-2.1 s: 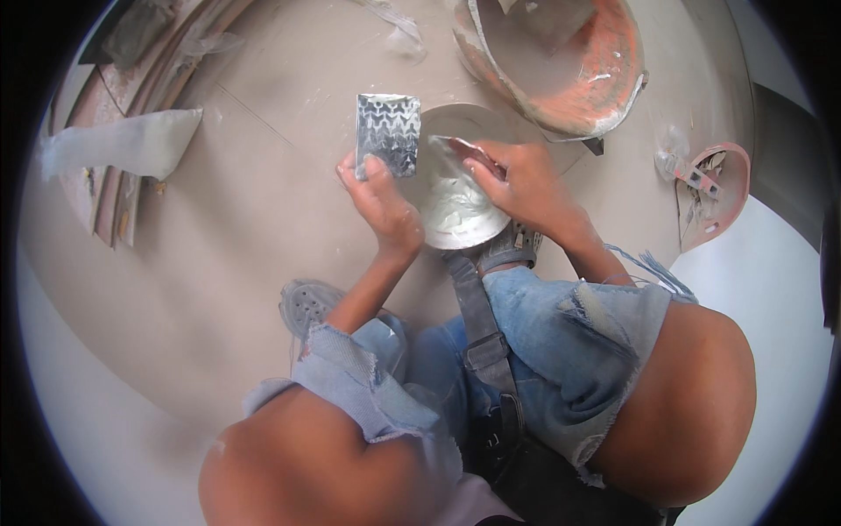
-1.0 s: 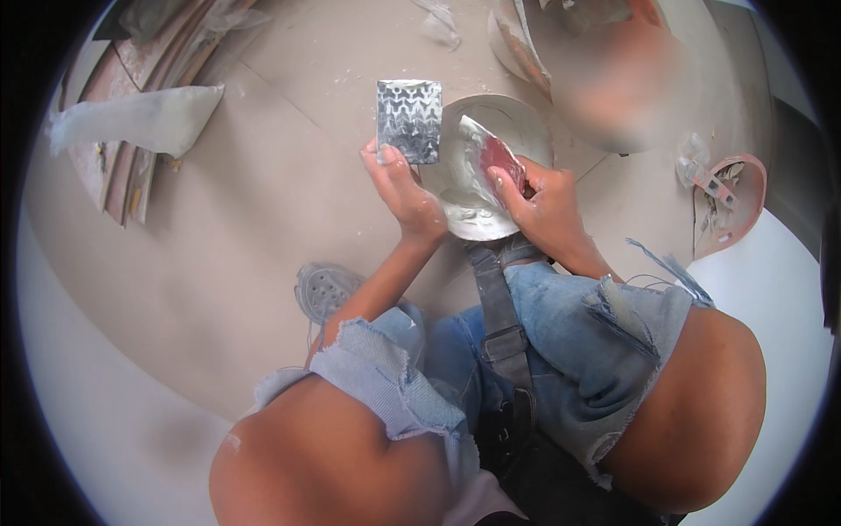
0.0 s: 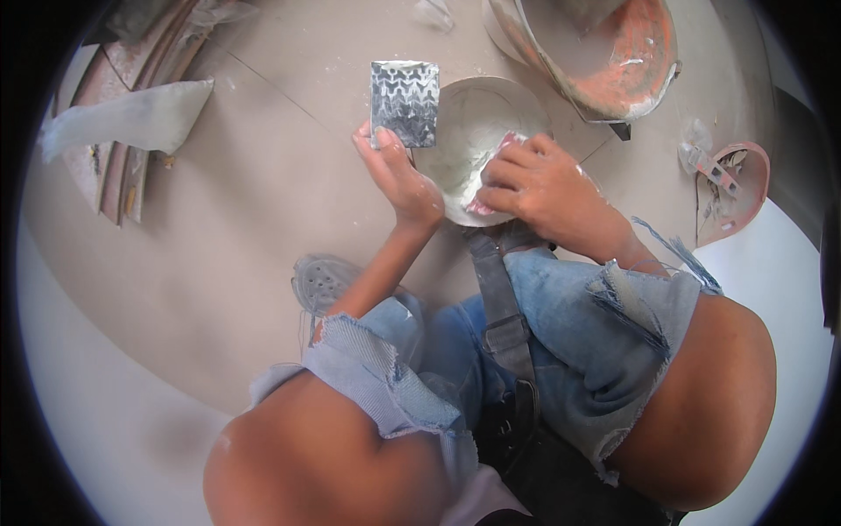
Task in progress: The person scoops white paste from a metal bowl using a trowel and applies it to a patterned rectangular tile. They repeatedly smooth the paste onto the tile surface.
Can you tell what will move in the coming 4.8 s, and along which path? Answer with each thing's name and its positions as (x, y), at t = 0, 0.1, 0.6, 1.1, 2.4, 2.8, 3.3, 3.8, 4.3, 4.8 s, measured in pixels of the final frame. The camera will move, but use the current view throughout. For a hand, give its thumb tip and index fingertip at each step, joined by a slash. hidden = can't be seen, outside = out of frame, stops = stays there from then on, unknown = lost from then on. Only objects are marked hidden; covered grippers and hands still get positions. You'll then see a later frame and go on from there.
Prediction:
black-and-white patterned rectangular tile: (405, 104) (408, 104) (398, 106) (385, 106) (399, 107) (412, 103) (413, 97) (411, 98) (397, 102) (397, 99)
red flat scraper trowel: (489, 181) (477, 205) (466, 198) (449, 164) (499, 162) (475, 186) (468, 180) (471, 159) (473, 110) (456, 130)
right hand: (504, 202)/(491, 197) (500, 206)/(487, 202) (479, 193)/(477, 187) (477, 178)/(476, 173) (499, 200)/(496, 193) (493, 190)/(483, 180) (486, 186)/(477, 175) (495, 173)/(475, 165) (485, 145)/(470, 124) (460, 152)/(454, 141)

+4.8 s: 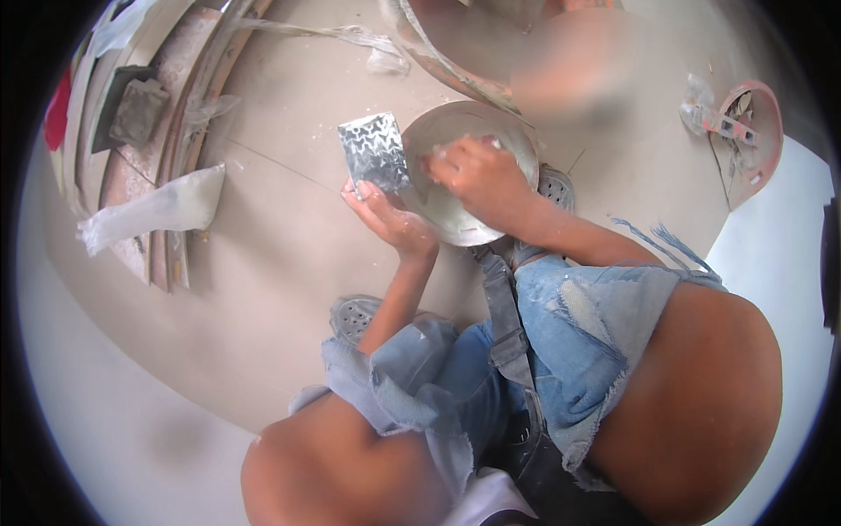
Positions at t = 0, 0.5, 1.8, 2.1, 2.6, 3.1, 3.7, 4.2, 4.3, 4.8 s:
black-and-white patterned rectangular tile: (374, 153) (371, 155) (380, 152) (374, 149) (365, 149) (364, 154) (367, 143) (377, 135) stops
red flat scraper trowel: (436, 164) (443, 182) (447, 191) (428, 167) (427, 201) (479, 141) (431, 203) (458, 224) (447, 210) (462, 165)
left hand: (359, 187)/(359, 172) (357, 188)/(357, 174) (362, 184)/(364, 166) (360, 184)/(361, 168) (363, 185)/(352, 167) (357, 186)/(365, 145) (354, 167)/(376, 131) (359, 161)/(374, 127) (361, 158)/(373, 126) (358, 162)/(363, 142)
right hand: (445, 184)/(437, 175) (446, 198)/(436, 192) (471, 202)/(452, 185) (445, 179)/(434, 165) (448, 203)/(441, 195) (497, 157)/(485, 130) (462, 212)/(432, 198) (501, 210)/(463, 216) (493, 199)/(456, 205) (481, 178)/(476, 165)

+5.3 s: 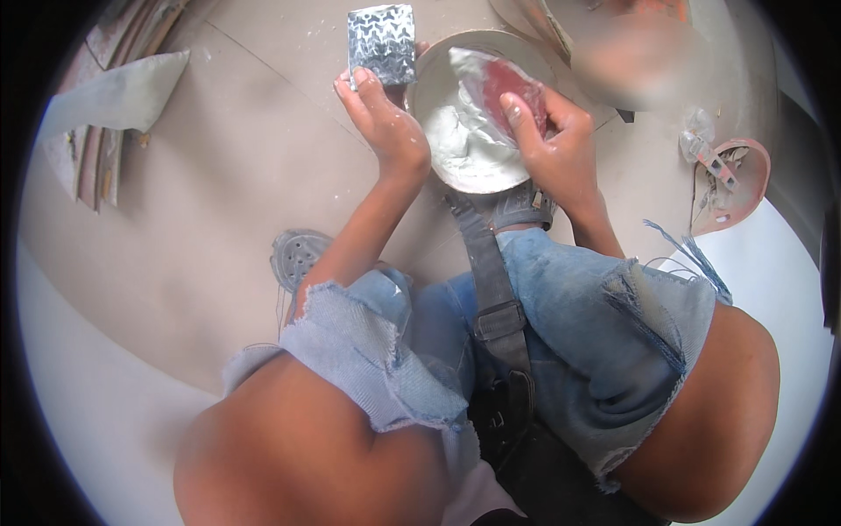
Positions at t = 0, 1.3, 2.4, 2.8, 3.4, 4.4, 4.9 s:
black-and-white patterned rectangular tile: (381, 45) (381, 40) (384, 40) (338, 53) (413, 179) (454, 155) (451, 154)
red flat scraper trowel: (497, 95) (455, 131) (463, 133) (504, 107) (509, 117) (520, 142) (511, 142)
left hand: (357, 72)/(367, 58) (362, 61)/(368, 51) (370, 58)/(371, 48) (326, 80)/(333, 67) (408, 174)/(403, 175) (444, 147)/(450, 144) (441, 155)/(448, 144)
right hand: (503, 112)/(494, 93) (499, 143)/(479, 131) (508, 137)/(489, 127) (523, 133)/(514, 113) (525, 139)/(527, 118) (533, 171)/(542, 147) (523, 161)/(526, 135)

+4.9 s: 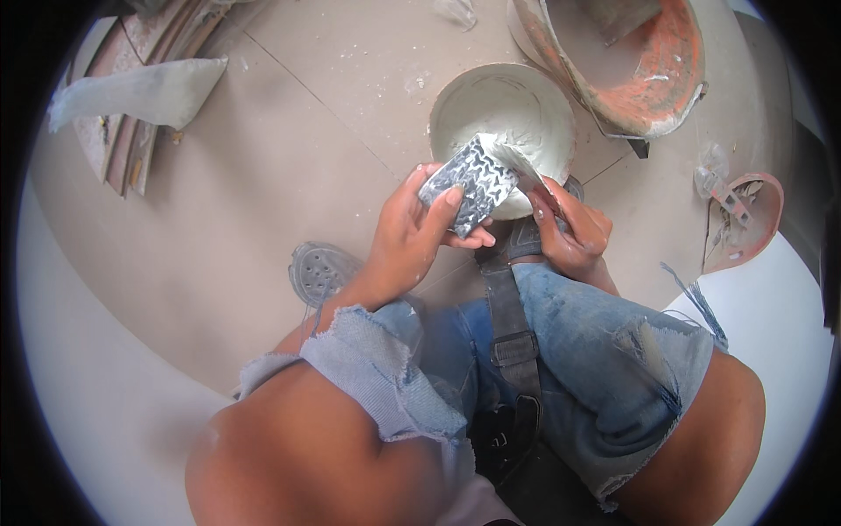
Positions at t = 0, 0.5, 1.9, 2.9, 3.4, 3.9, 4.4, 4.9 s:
black-and-white patterned rectangular tile: (468, 185) (474, 161) (479, 158) (512, 210) (465, 170) (501, 194) (504, 187) (463, 173)
red flat scraper trowel: (526, 178) (508, 206) (569, 184) (503, 146) (554, 174) (552, 194) (574, 228) (570, 199)
left hand: (458, 187)/(466, 176) (453, 168)/(460, 151) (459, 170)/(460, 145) (476, 218)/(487, 186) (450, 168)/(459, 162) (474, 178)/(496, 187) (466, 174)/(493, 173) (453, 172)/(458, 169)
right hand: (535, 196)/(539, 172) (523, 207)/(519, 188) (568, 185)/(524, 172) (534, 167)/(509, 161) (561, 161)/(532, 145) (569, 146)/(535, 144) (571, 177)/(553, 175) (573, 206)/(590, 183)

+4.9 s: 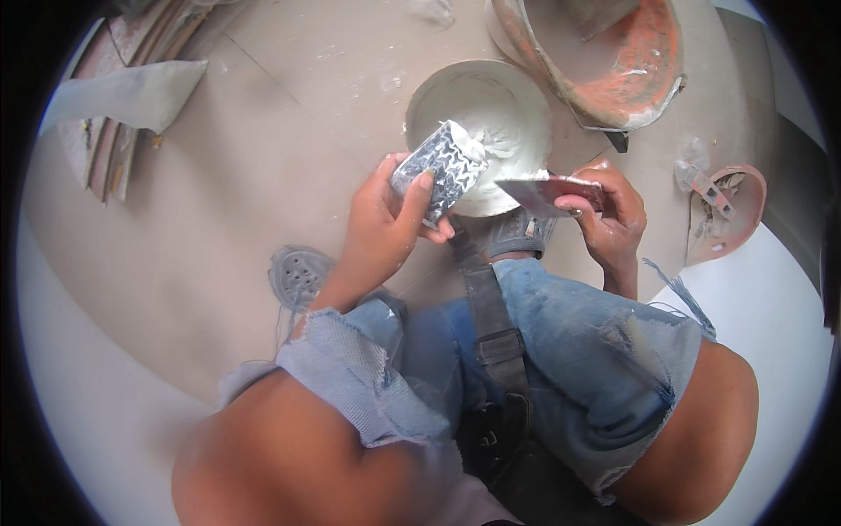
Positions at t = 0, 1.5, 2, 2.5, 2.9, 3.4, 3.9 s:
black-and-white patterned rectangular tile: (440, 171) (442, 194) (443, 203) (440, 175) (453, 174) (430, 177) (425, 169)
red flat scraper trowel: (549, 195) (535, 202) (542, 157) (528, 167) (534, 155) (539, 157) (535, 163)
left hand: (430, 170)/(436, 167) (414, 177)/(433, 172) (421, 191)/(426, 177) (410, 198)/(425, 173) (411, 200)/(436, 181) (407, 169)/(417, 162) (403, 161)/(410, 167)
right hand: (553, 202)/(569, 177) (553, 200)/(562, 183) (538, 156)/(553, 144) (529, 166)/(537, 151) (537, 150)/(545, 135) (548, 164)/(560, 150) (542, 172)/(554, 160)

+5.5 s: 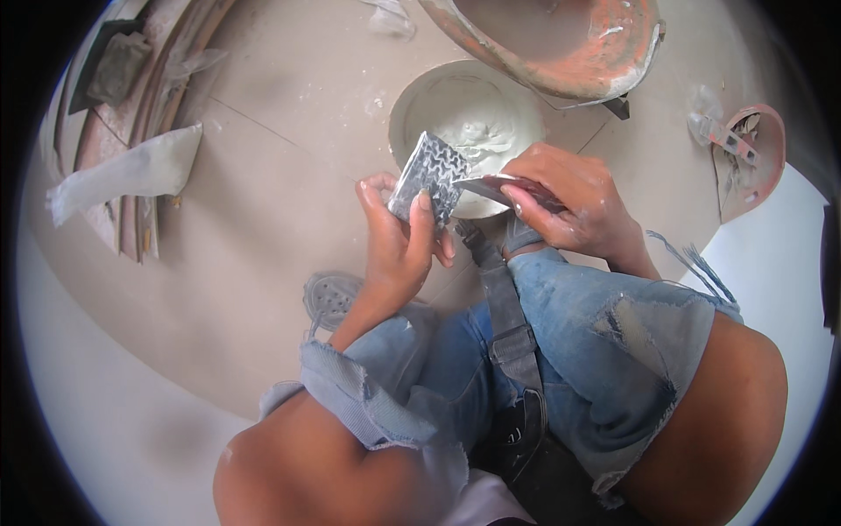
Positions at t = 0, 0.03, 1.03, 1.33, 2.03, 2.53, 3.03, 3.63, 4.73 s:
red flat scraper trowel: (506, 191) (510, 185) (513, 165) (507, 177) (499, 177) (496, 159) (493, 169) (537, 158) (572, 154)
left hand: (427, 199)/(403, 190) (428, 198)/(404, 189) (439, 194)/(414, 184) (438, 192)/(415, 183) (441, 194)/(417, 184) (440, 196)/(416, 184) (432, 189)/(413, 182) (405, 178)/(416, 175) (384, 167)/(406, 160)
right hand: (513, 193)/(508, 172) (516, 187)/(512, 166) (521, 171)/(514, 152) (519, 169)/(513, 152) (512, 171)/(505, 154) (504, 169)/(499, 150) (504, 173)/(499, 153) (558, 140)/(554, 111) (593, 171)/(610, 133)

